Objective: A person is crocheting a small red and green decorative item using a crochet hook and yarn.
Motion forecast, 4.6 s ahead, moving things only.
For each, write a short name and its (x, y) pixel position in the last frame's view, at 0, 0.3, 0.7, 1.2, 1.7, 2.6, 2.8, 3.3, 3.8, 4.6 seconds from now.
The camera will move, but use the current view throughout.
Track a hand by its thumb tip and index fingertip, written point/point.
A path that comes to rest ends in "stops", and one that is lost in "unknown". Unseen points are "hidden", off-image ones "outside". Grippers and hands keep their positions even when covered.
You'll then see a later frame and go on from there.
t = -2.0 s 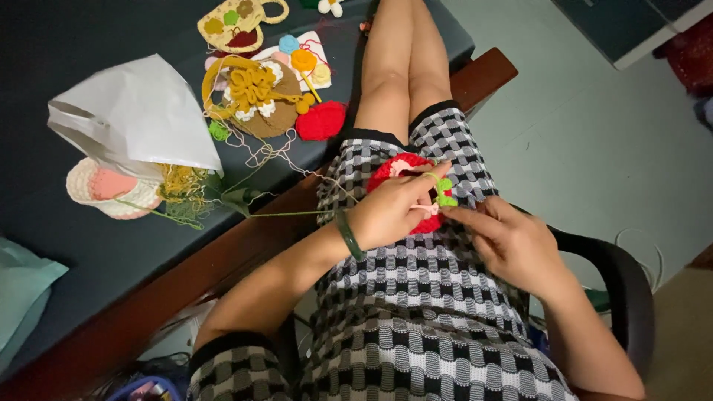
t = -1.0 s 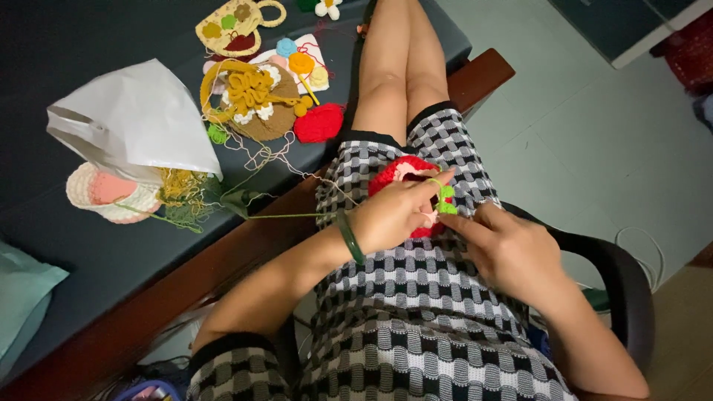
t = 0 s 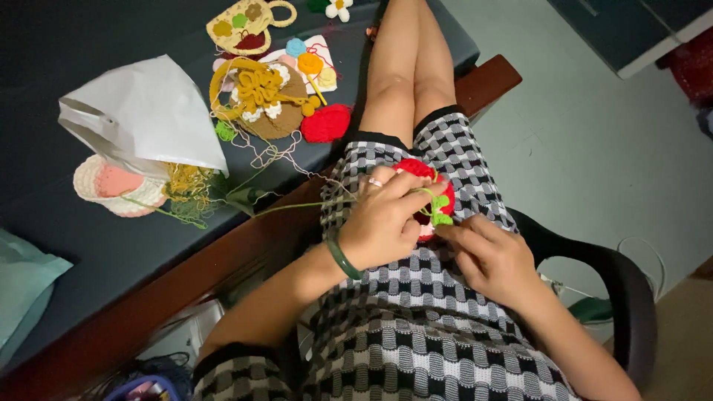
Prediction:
yellow-handled crochet hook: (441, 229) (442, 229) (441, 230) (440, 229) (439, 227) (447, 218) (445, 220) (449, 216) (455, 224) (449, 229)
green yarn strand: (303, 205) (303, 209) (303, 210) (304, 212) (303, 221) (306, 222) (303, 222) (298, 216) stops
left hand: (413, 219)/(441, 193) (415, 205)/(436, 193) (425, 215)/(454, 180) (421, 210)/(453, 195) (413, 216)/(433, 196) (423, 215)/(432, 171) (426, 218)/(426, 176) (423, 210)/(438, 173) (427, 208)/(454, 181) (435, 221)/(447, 210)
right hand: (460, 242)/(439, 232) (462, 243)/(440, 232) (463, 242)/(441, 234) (459, 242)/(438, 231) (455, 241)/(436, 230) (453, 224)/(450, 212) (445, 224)/(444, 213) (478, 228)/(456, 217) (463, 231)/(442, 215) (456, 234)/(438, 218)

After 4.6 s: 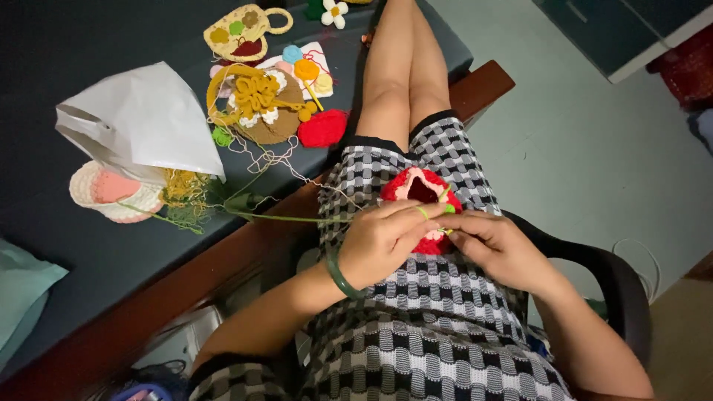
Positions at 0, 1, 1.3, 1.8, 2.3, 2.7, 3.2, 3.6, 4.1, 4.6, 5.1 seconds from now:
red crocheted strawberry pouch: (422, 203) (421, 208) (422, 207) (423, 209) (424, 210) (424, 210) (424, 211) (424, 211) (424, 211) (422, 212) (428, 222)
yellow-handled crochet hook: (447, 232) (434, 230) (434, 230) (436, 228) (438, 229) (433, 227) (443, 230) (437, 230) (444, 234) (445, 231) (467, 231)
left hand: (433, 223)/(444, 213) (414, 230)/(420, 217) (404, 230)/(425, 217) (403, 225)/(413, 194) (429, 225)/(430, 214) (416, 228)/(409, 172) (421, 226)/(421, 171) (422, 225)/(415, 169) (416, 229)/(425, 175) (426, 230)/(406, 169) (425, 232)/(412, 159)
right hand: (454, 236)/(436, 221) (450, 238)/(426, 225) (448, 237)/(425, 222) (445, 236)/(427, 219) (445, 236)/(428, 217) (449, 243)/(434, 230) (448, 233)/(435, 216) (440, 239)/(432, 228) (446, 241)/(435, 219) (451, 235)/(442, 216) (463, 237)/(468, 213)

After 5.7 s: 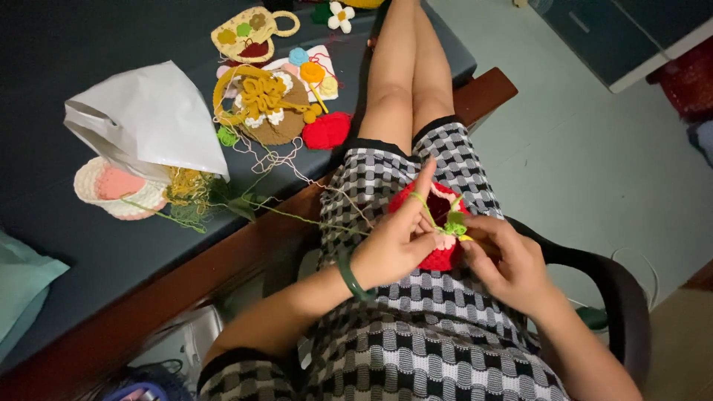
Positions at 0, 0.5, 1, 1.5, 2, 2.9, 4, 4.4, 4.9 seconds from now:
red crocheted strawberry pouch: (433, 225) (439, 225) (446, 234) (432, 215) (429, 209) (443, 244) (439, 232) (439, 226) (439, 210)
yellow-handled crochet hook: (465, 237) (476, 237) (471, 234) (468, 235) (458, 234) (479, 231) (472, 238) (477, 241) (477, 247)
green yarn strand: (312, 221) (314, 221) (314, 212) (316, 212) (313, 215) (309, 217) (319, 210) (324, 207) (329, 203)
left hand: (438, 239)/(430, 162) (442, 233)/(441, 163) (452, 241)/(461, 161) (446, 230)/(467, 168) (444, 246)/(424, 164) (437, 242)/(443, 150) (452, 247)/(482, 165) (453, 251)/(506, 172) (449, 256)/(518, 186)
right hand: (464, 245)/(463, 220) (478, 243)/(477, 223) (481, 243)/(466, 230) (473, 245)/(463, 229) (467, 238)/(480, 221) (499, 243)/(487, 230) (489, 247)/(478, 236) (507, 260)/(492, 246) (499, 258)/(490, 253)

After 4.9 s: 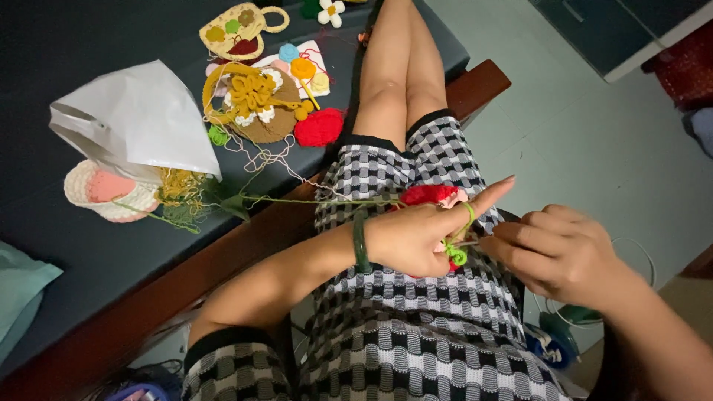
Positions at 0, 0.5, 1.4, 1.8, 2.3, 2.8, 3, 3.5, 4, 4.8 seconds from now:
red crocheted strawberry pouch: (432, 206) (434, 207) (405, 196) (398, 206) (406, 207) (406, 213) (405, 210) (405, 210) (405, 198) (400, 193)
yellow-handled crochet hook: (470, 243) (474, 250) (445, 214) (436, 234) (429, 230) (424, 225) (429, 226) (430, 233) (428, 181) (434, 215)
green yarn strand: (321, 202) (320, 203) (310, 203) (303, 203) (292, 205) (274, 204) (277, 204) (278, 204) (284, 207) (290, 207)
left hand: (443, 252)/(510, 180) (447, 263)/(517, 189) (418, 213)/(421, 144) (378, 244)/(379, 235) (407, 207)/(392, 216) (415, 206)/(397, 218) (422, 207)/(401, 214) (416, 196)/(407, 211) (412, 179)/(412, 174) (409, 201)/(416, 206)
right hand: (492, 253)/(484, 248) (500, 266)/(484, 250) (440, 219)/(446, 196) (435, 242)/(442, 230) (432, 237)/(433, 231) (429, 230)/(408, 220) (431, 233)/(409, 222) (433, 244)/(410, 228) (438, 188)/(425, 169) (427, 219)/(436, 191)

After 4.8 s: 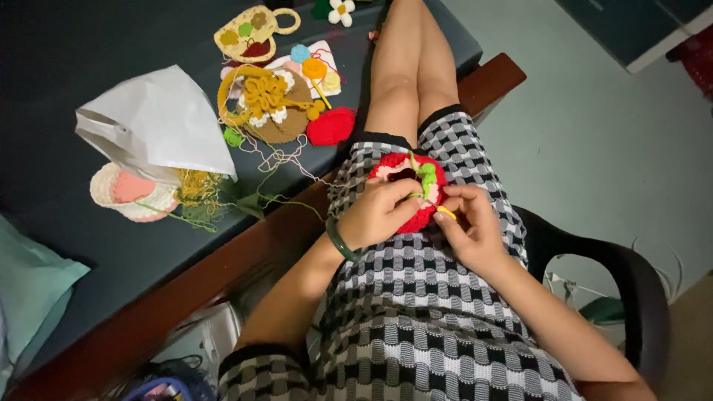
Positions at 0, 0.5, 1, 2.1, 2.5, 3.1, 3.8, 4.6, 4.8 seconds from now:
red crocheted strawberry pouch: (410, 189) (410, 190) (412, 191) (409, 188) (404, 196) (403, 195) (404, 195) (429, 193) (430, 196)
yellow-handled crochet hook: (446, 212) (435, 207) (444, 209) (429, 217) (430, 231) (443, 235) (437, 236) (450, 188) (454, 193)
left hand: (420, 197)/(427, 201) (422, 198)/(431, 203) (420, 201)/(429, 201) (420, 205)/(424, 194) (414, 233)/(417, 220) (424, 232)/(422, 219) (425, 230)/(422, 218) (436, 189)/(442, 185) (427, 188)/(441, 175)
right hand: (438, 216)/(447, 187) (440, 212)/(429, 198) (441, 214)/(446, 189) (433, 219)/(432, 217) (441, 236)/(428, 237) (463, 197)/(447, 197) (441, 243)/(449, 241) (453, 199)/(448, 172) (458, 200)/(448, 182)

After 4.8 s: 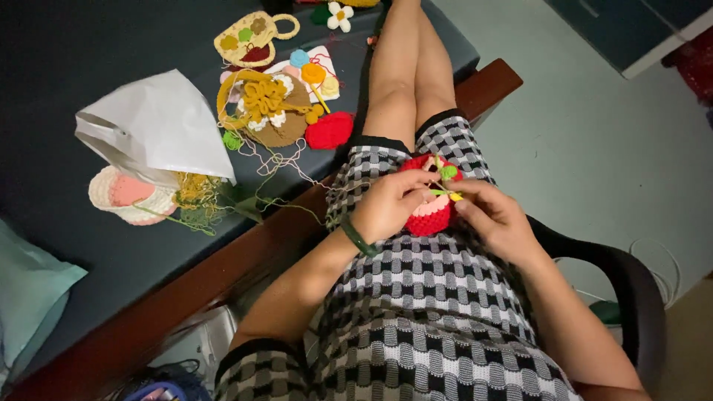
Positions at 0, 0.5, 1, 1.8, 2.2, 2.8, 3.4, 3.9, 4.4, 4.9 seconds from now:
red crocheted strawberry pouch: (430, 198) (426, 196) (426, 198) (428, 204) (429, 204) (425, 191) (433, 194) (439, 205) (438, 202) (424, 182)
yellow-handled crochet hook: (455, 196) (458, 195) (457, 196) (455, 199) (457, 195) (457, 192) (465, 200) (465, 219) (462, 217) (451, 198)
green yarn strand: (299, 207) (408, 180) (412, 184) (291, 205) (293, 204) (312, 202) stops
left hand: (427, 191)/(441, 177) (384, 169)/(407, 161) (402, 166)/(415, 153) (425, 180)/(448, 159) (419, 182)/(425, 192) (437, 193)/(443, 178) (436, 206)/(448, 181) (437, 220)/(460, 198) (437, 219)/(461, 194) (436, 198)/(431, 168)
right hand: (458, 203)/(448, 184) (461, 200)/(453, 184) (460, 201)/(453, 184) (457, 207)/(451, 189) (459, 201)/(452, 185) (463, 195)/(453, 181) (473, 207)/(463, 196) (496, 222)/(463, 222) (490, 232)/(461, 214) (452, 207)/(449, 181)

